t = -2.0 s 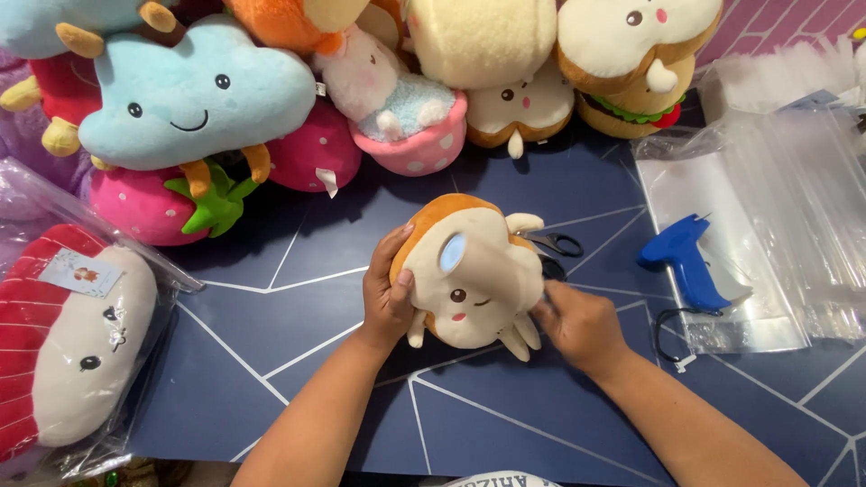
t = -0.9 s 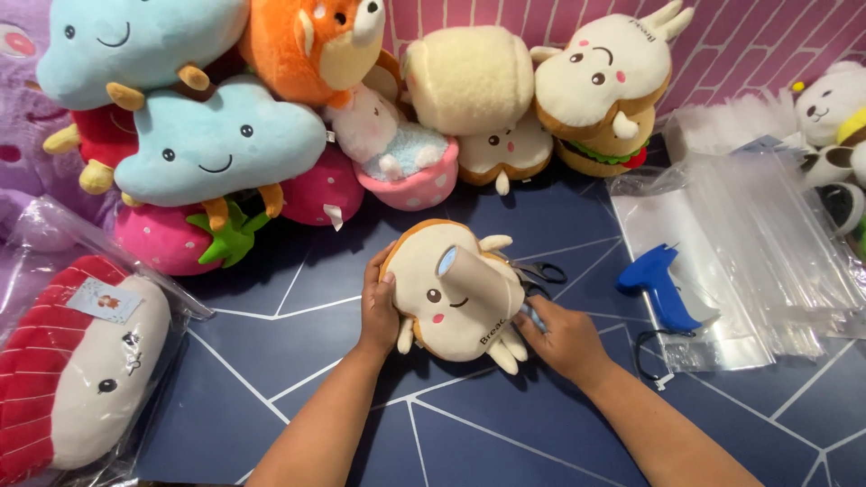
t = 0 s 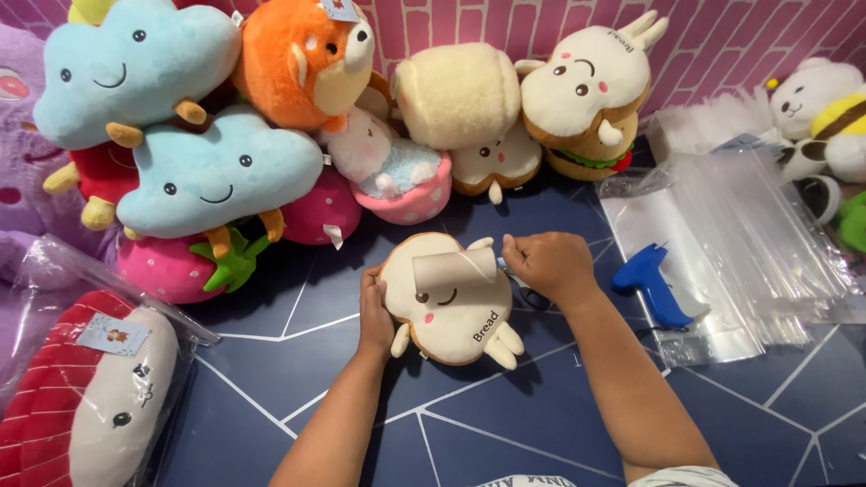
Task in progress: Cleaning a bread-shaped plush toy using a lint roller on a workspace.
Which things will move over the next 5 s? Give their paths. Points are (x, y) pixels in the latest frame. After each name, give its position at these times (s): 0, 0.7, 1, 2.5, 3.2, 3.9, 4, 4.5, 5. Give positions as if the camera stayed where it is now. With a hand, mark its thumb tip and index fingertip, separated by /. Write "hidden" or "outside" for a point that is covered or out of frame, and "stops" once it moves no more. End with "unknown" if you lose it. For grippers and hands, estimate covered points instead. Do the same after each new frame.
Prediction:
lint roller with blue handle: (457, 268) (449, 272) (444, 267) (446, 294) (447, 281) (447, 262) (447, 270) (443, 270) (448, 298)
right hand: (505, 244)/(526, 265) (499, 248)/(518, 278) (495, 246)/(511, 276) (490, 257)/(513, 283) (493, 253)/(507, 275) (496, 246)/(514, 273) (493, 252)/(512, 277) (490, 250)/(506, 275) (489, 263)/(503, 283)

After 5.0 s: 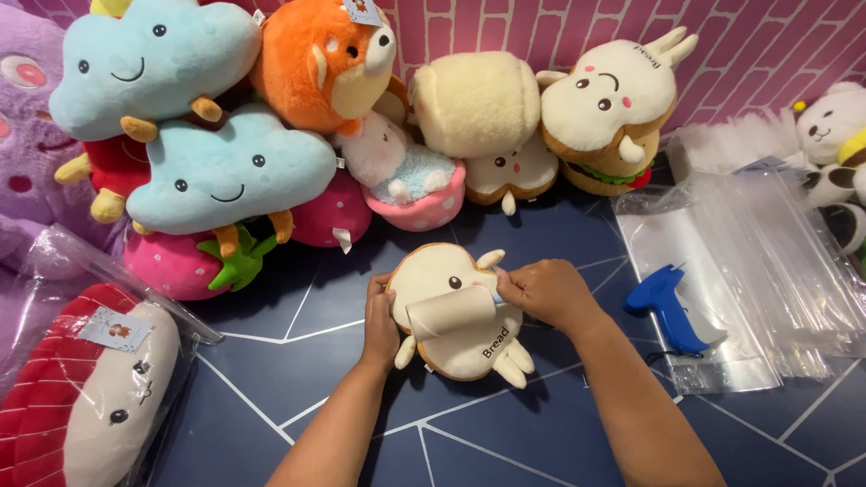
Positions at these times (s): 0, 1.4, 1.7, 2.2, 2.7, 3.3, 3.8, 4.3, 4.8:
bread slice plush toy: (453, 311) (452, 312) (452, 311) (452, 310) (448, 307) (445, 291) (448, 300) (451, 312) (457, 314)
lint roller with blue handle: (455, 310) (451, 270) (451, 270) (454, 307) (462, 300) (511, 360) (510, 335) (507, 303) (475, 349)
left hand: (386, 293)/(392, 281) (386, 293)/(391, 281) (386, 294)/(391, 280) (384, 294)/(390, 282) (385, 291)/(389, 280) (384, 289)/(385, 275) (382, 286)/(388, 270) (395, 284)/(397, 257) (416, 289)/(442, 286)
right hand: (498, 276)/(512, 298) (501, 261)/(515, 286) (503, 260)/(516, 286) (499, 276)/(520, 299) (506, 278)/(525, 298) (553, 323)/(573, 342) (558, 307)/(580, 338) (551, 299)/(572, 337) (532, 318)/(553, 348)

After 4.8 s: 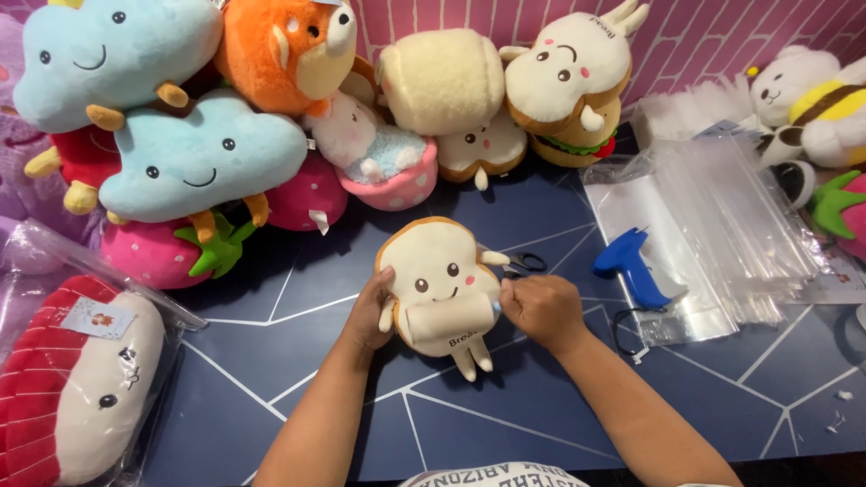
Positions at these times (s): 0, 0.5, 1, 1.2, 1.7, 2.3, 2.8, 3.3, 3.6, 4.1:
bread slice plush toy: (434, 284) (438, 281) (418, 271) (420, 274) (432, 284) (443, 287) (411, 268) (400, 269) (408, 266) (433, 278)
lint roller with blue handle: (453, 317) (452, 293) (461, 313) (475, 273) (471, 294) (469, 292) (457, 293) (470, 266) (467, 286) (523, 209)
left hand: (393, 262)/(418, 259) (393, 259)/(416, 261) (366, 252)/(395, 250) (368, 261)/(398, 252) (391, 275)/(414, 262) (399, 280)/(399, 258) (357, 264)/(376, 253) (348, 262)/(373, 249) (356, 249)/(383, 243) (381, 245)/(417, 252)
right hand: (505, 283)/(527, 311) (507, 280)/(523, 304) (511, 280)/(530, 308) (526, 264)/(538, 299) (523, 270)/(534, 307) (519, 275)/(531, 308) (510, 274)/(524, 303) (520, 264)/(527, 298) (518, 269)/(528, 301) (539, 261)/(531, 253)

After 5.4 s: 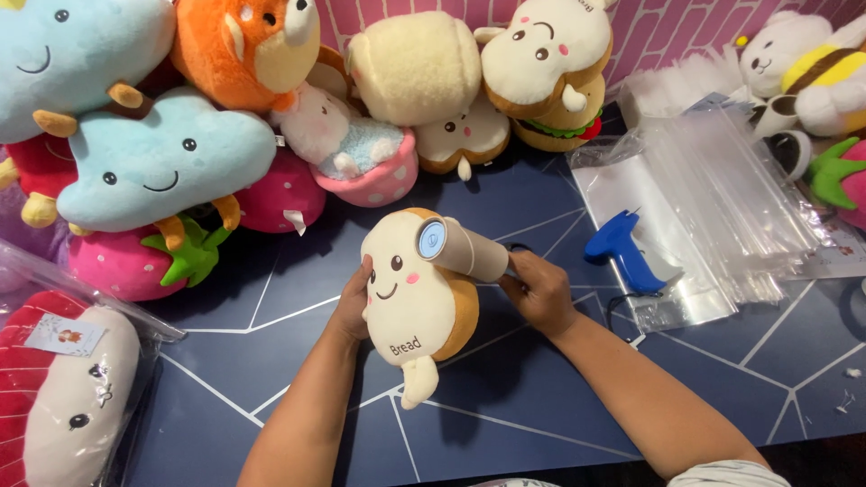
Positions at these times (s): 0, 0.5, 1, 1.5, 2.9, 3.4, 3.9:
bread slice plush toy: (415, 287) (413, 285) (412, 302) (411, 293) (404, 300) (416, 315) (414, 314)
lint roller with blue handle: (467, 250) (498, 223) (467, 272) (474, 227) (480, 302) (455, 307) (489, 224)
left hand: (370, 251)/(412, 256) (361, 251)/(407, 257) (361, 260)/(411, 268) (359, 257)/(407, 263) (355, 262)/(401, 266) (369, 276)/(395, 270) (365, 274)/(396, 270)
right hand: (490, 268)/(492, 252) (517, 255)/(520, 239) (490, 279)/(491, 271) (498, 262)/(507, 249) (503, 297)/(500, 284) (493, 298)/(491, 282) (517, 248)/(522, 236)

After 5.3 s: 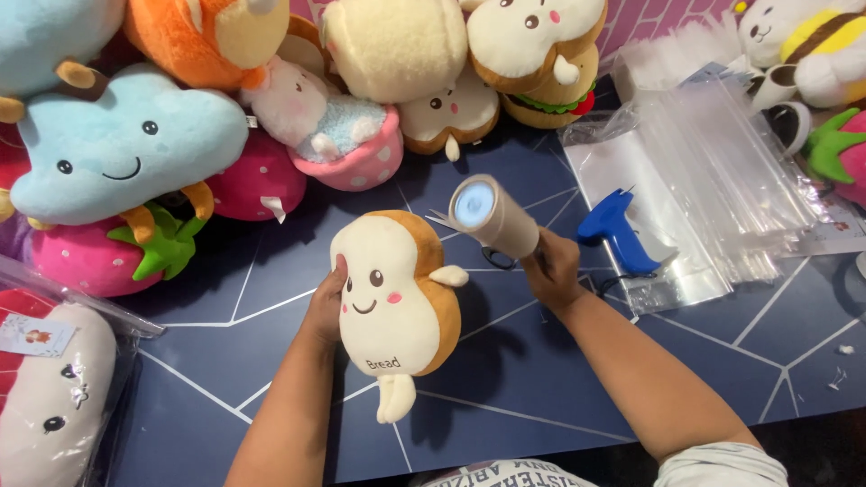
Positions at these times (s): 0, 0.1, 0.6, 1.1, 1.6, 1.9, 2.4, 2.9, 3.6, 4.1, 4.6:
bread slice plush toy: (395, 295) (394, 291) (400, 304) (389, 290) (399, 305) (378, 276) (398, 298) (386, 285) (369, 229) (402, 218) (384, 214)
lint roller with blue handle: (498, 219) (487, 270) (470, 188) (473, 311) (482, 187) (482, 308) (462, 202) (462, 305) (492, 194) (440, 246) (447, 278)
left hand: (341, 253)/(384, 257) (343, 251)/(387, 254) (351, 262)/(383, 256) (343, 250)/(382, 248) (348, 262)/(385, 259) (321, 243)/(368, 238) (352, 255)/(385, 248) (339, 252)/(373, 242) (323, 239)/(317, 256) (371, 260)/(392, 250) (352, 263)/(379, 246)
right hand: (523, 241)/(515, 234) (512, 267)/(500, 260) (500, 224)/(502, 222) (502, 293)/(493, 278) (512, 225)/(514, 225) (507, 286)/(494, 278) (490, 238)/(497, 229) (497, 291)/(480, 281) (509, 236)/(501, 247) (465, 268)/(468, 253) (476, 285)/(472, 282)

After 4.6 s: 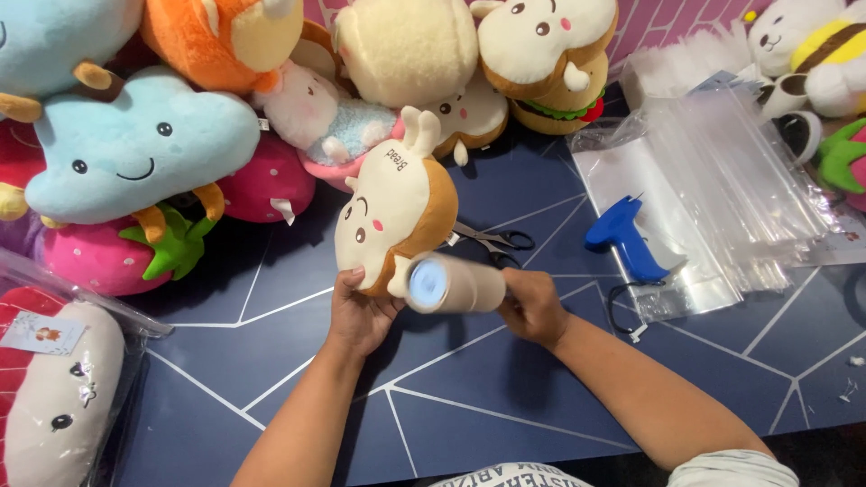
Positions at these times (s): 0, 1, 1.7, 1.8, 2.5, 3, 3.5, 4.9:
lint roller with blue handle: (457, 284) (566, 164) (408, 336) (419, 305) (461, 237) (438, 270) (506, 201) (416, 303)
left hand: (362, 268)/(389, 252) (376, 259)/(401, 247) (369, 256)/(400, 247) (375, 263)/(404, 255) (387, 265)/(410, 248) (385, 264)/(411, 254) (389, 263)/(411, 251) (389, 257)/(395, 247)
right hand: (486, 292)/(482, 288) (557, 218)/(548, 212) (459, 322)/(453, 308) (466, 304)/(464, 290) (486, 260)/(493, 250) (472, 278)/(476, 265) (523, 238)/(525, 222) (462, 303)/(459, 287)

